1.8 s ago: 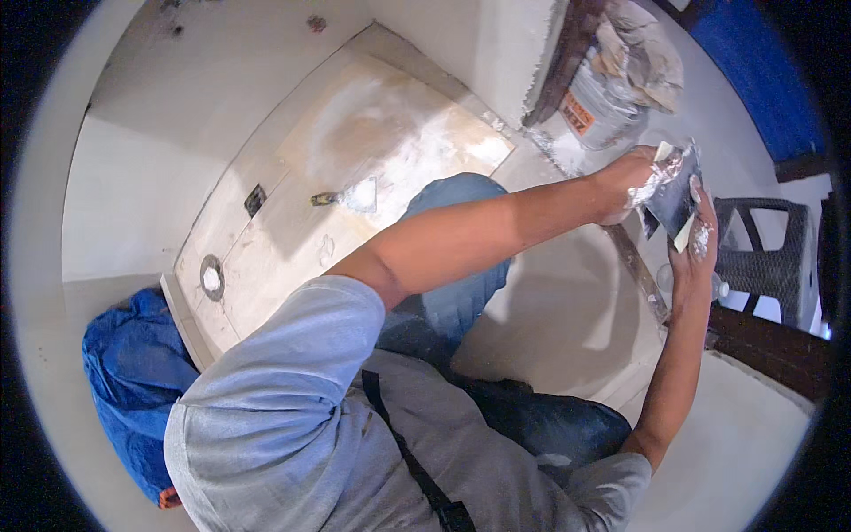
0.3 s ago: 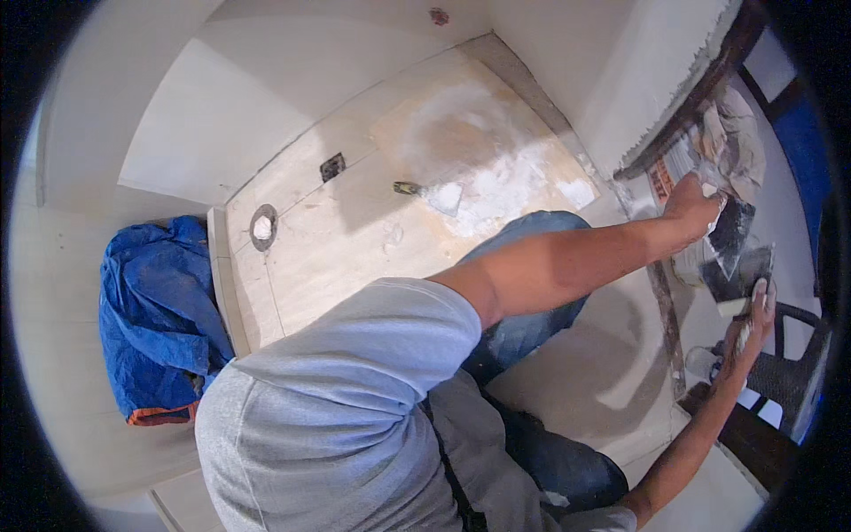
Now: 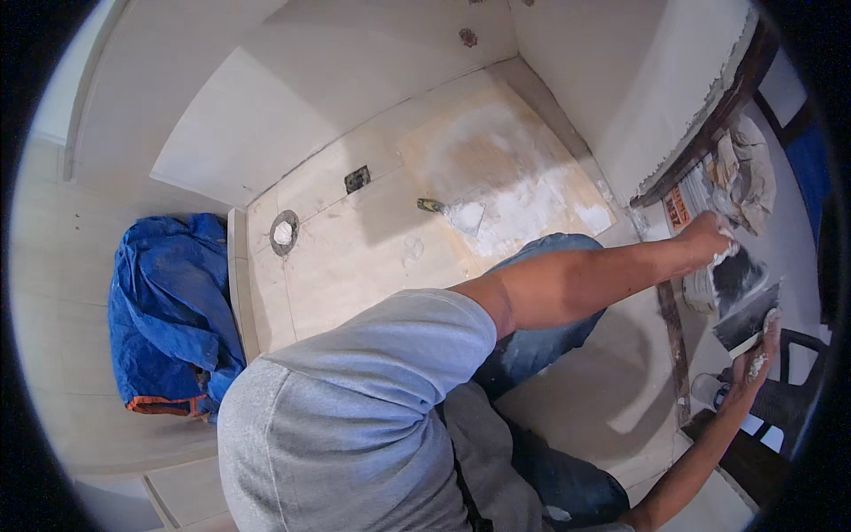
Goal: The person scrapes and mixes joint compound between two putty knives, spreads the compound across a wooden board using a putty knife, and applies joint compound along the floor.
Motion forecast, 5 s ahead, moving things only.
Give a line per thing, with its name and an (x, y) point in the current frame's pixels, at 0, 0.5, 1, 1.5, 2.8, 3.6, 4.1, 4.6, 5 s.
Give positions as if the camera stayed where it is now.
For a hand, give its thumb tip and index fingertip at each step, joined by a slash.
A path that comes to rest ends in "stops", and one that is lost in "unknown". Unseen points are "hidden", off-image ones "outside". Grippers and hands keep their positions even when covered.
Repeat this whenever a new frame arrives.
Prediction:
putty knife with yellow-black handle: (453, 213) (453, 213) (453, 213) (453, 216) (631, 252) (601, 208) (722, 231) (792, 313) (771, 311)
flat steel scraper with cream grip: (749, 323) (726, 300) (733, 303) (632, 359) (617, 402) (653, 354) (740, 298) (785, 347) (767, 346)
flat steel scraper with cream grip: (735, 275) (733, 240) (722, 285) (628, 343) (616, 380) (612, 337) stops
left hand: (731, 245)/(727, 239) (720, 220)/(707, 204) (727, 204)/(710, 214) (427, 200)/(414, 186) (586, 243)/(592, 226) (558, 212)/(566, 238) (662, 205)/(659, 243) (748, 279)/(734, 296) (726, 289)/(715, 302)
right hand: (769, 323)/(765, 306) (752, 298)/(752, 289) (749, 298)/(749, 293) (649, 343)/(651, 339) (628, 390)/(634, 379) (659, 350)/(667, 347) (760, 299)/(755, 295) (799, 328)/(804, 344) (777, 328)/(786, 343)

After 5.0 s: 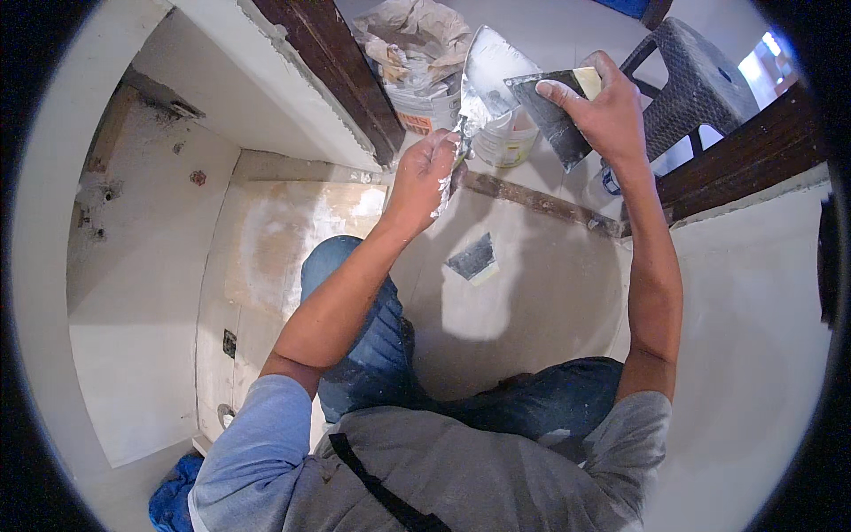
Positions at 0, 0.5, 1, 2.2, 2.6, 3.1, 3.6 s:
putty knife with yellow-black handle: (481, 96) (449, 94) (443, 104) (449, 110) (460, 110) (455, 111) (471, 123)
flat steel scraper with cream grip: (558, 112) (509, 129) (502, 136) (514, 126) (547, 112) (523, 128) (546, 113)
left hand: (451, 137)/(464, 154) (439, 140)/(447, 145) (439, 144)/(437, 152) (437, 146)/(440, 158) (438, 146)/(440, 160) (445, 151)/(445, 159) (458, 157)/(449, 175)
right hand: (541, 90)/(580, 82) (483, 110)/(527, 98) (478, 112)/(525, 95) (490, 95)/(536, 86) (526, 82)/(579, 70) (503, 100)/(553, 87) (522, 87)/(579, 77)

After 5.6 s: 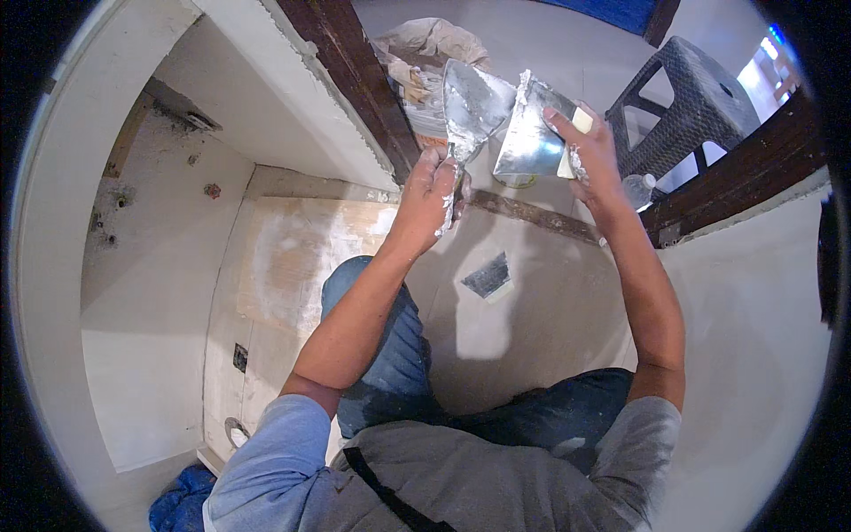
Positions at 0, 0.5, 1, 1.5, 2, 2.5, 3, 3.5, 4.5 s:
putty knife with yellow-black handle: (468, 120) (476, 115) (461, 112) (466, 113) (486, 126) (450, 104) (469, 116) (511, 145) (466, 120)
flat steel scraper with cream grip: (539, 133) (544, 134) (553, 125) (510, 136) (560, 97) (554, 118) (526, 108) (545, 100) (521, 120)
left hand: (453, 159)/(460, 163) (461, 159)/(463, 163) (453, 152)/(458, 159) (463, 164)/(459, 165) (453, 157)/(465, 170) (446, 155)/(447, 161) (464, 175)/(461, 174) (490, 196)/(481, 184) (456, 170)/(460, 169)
right hand: (548, 110)/(554, 107) (554, 113)/(558, 115) (567, 104)/(569, 102) (524, 153)/(510, 115) (575, 95)/(569, 88) (556, 126)/(547, 98) (534, 144)/(513, 108) (553, 136)/(528, 99) (547, 153)/(506, 132)

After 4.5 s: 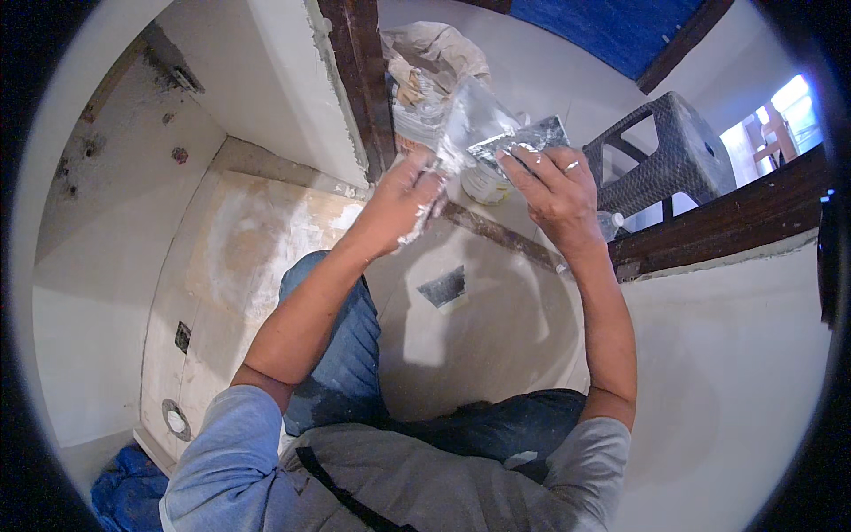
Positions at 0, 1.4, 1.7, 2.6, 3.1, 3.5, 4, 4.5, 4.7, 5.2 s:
putty knife with yellow-black handle: (465, 133) (466, 143) (470, 140) (452, 121) (471, 137) (471, 137) (477, 138) (455, 160) (458, 165) (447, 110)
flat steel scraper with cream grip: (521, 145) (506, 153) (508, 159) (492, 155) (510, 133) (495, 146) (542, 131) (498, 136) (542, 113) (505, 151)
left hand: (445, 180)/(447, 180) (447, 182)/(450, 172) (461, 183)/(458, 178) (447, 170)/(442, 175) (462, 194)/(448, 182) (464, 196)/(450, 179) (456, 189)/(453, 187) (436, 169)/(457, 184) (439, 170)/(461, 190) (420, 144)/(455, 161)
right hand: (537, 180)/(505, 154) (515, 189)/(491, 160) (532, 194)/(497, 158) (497, 187)/(485, 155) (516, 176)/(509, 144) (507, 184)/(509, 156) (548, 163)/(548, 130) (497, 179)/(483, 139) (549, 155)/(541, 112) (502, 189)/(487, 153)

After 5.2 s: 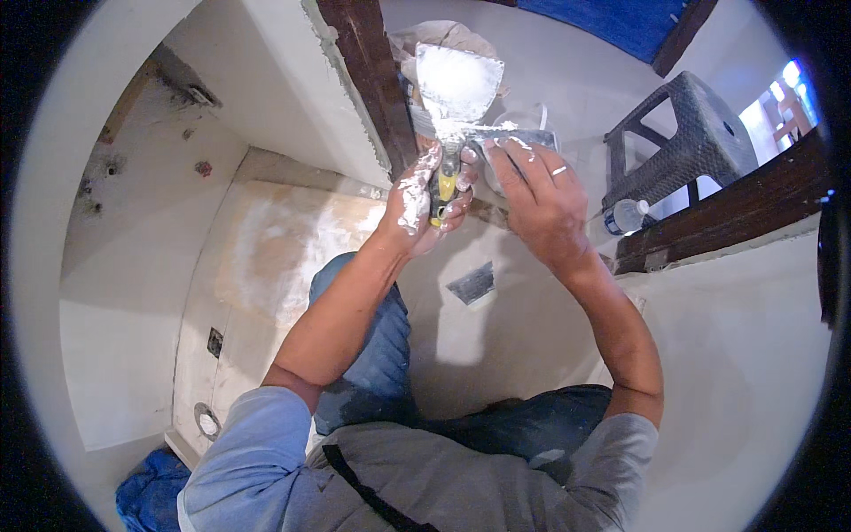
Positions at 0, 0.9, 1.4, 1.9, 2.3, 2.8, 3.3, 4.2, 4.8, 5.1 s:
putty knife with yellow-black handle: (455, 106) (515, 154) (468, 118) (495, 135) (496, 139) (494, 140) (502, 153) (498, 151) (508, 146) (500, 151)
flat steel scraper with cream grip: (516, 142) (588, 139) (563, 176) (574, 164) (568, 167) (527, 189) (550, 178) (546, 181) (531, 186) (536, 177)
left hand: (432, 142)/(468, 156) (474, 176)/(494, 209) (441, 146)/(466, 171) (458, 154)/(472, 189) (465, 158)/(478, 191) (462, 163)/(478, 187) (474, 173)/(484, 196) (466, 178)/(477, 190) (473, 183)/(481, 205) (474, 180)/(476, 213)
right hand: (516, 181)/(498, 145) (619, 105)/(601, 113) (559, 143)/(572, 153) (564, 136)/(591, 139) (553, 139)/(578, 143) (523, 159)/(542, 158) (534, 155)/(554, 149) (535, 155)/(552, 146) (529, 149)/(552, 150) (536, 143)/(559, 151)

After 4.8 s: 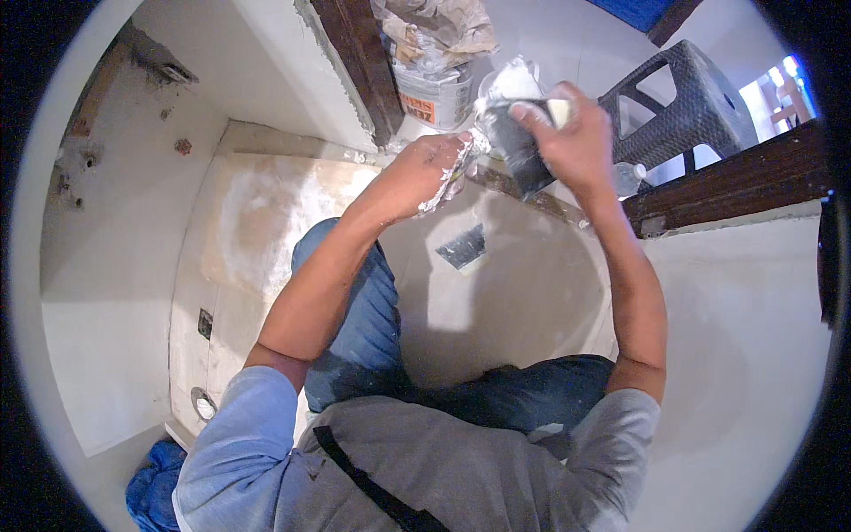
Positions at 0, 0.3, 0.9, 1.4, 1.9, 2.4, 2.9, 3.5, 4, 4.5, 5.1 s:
putty knife with yellow-black handle: (499, 101) (490, 106) (482, 104) (495, 103) (494, 108) (479, 101) (477, 89) (496, 105) (475, 93) (470, 70) (479, 96)
flat steel scraper with cream grip: (524, 142) (529, 133) (524, 138) (534, 135) (537, 128) (512, 151) (519, 146) (534, 135) (591, 93) (550, 103) (566, 87)
left hand: (461, 139)/(470, 163) (462, 136)/(464, 171) (461, 133)/(460, 167) (464, 140)/(464, 167) (464, 141)/(462, 167) (458, 138)/(432, 127) (450, 134)/(431, 114) (462, 150)/(446, 124) (453, 135)/(425, 125) (450, 124)/(425, 113) (446, 130)/(429, 119)
right hand: (521, 103)/(547, 106) (529, 97)/(554, 107) (521, 105)/(546, 110) (517, 105)/(540, 103) (528, 99)/(555, 102) (507, 112)/(530, 98) (512, 108)/(537, 100) (517, 104)/(545, 95) (604, 73)/(615, 85) (566, 94)/(568, 81) (582, 92)/(584, 78)

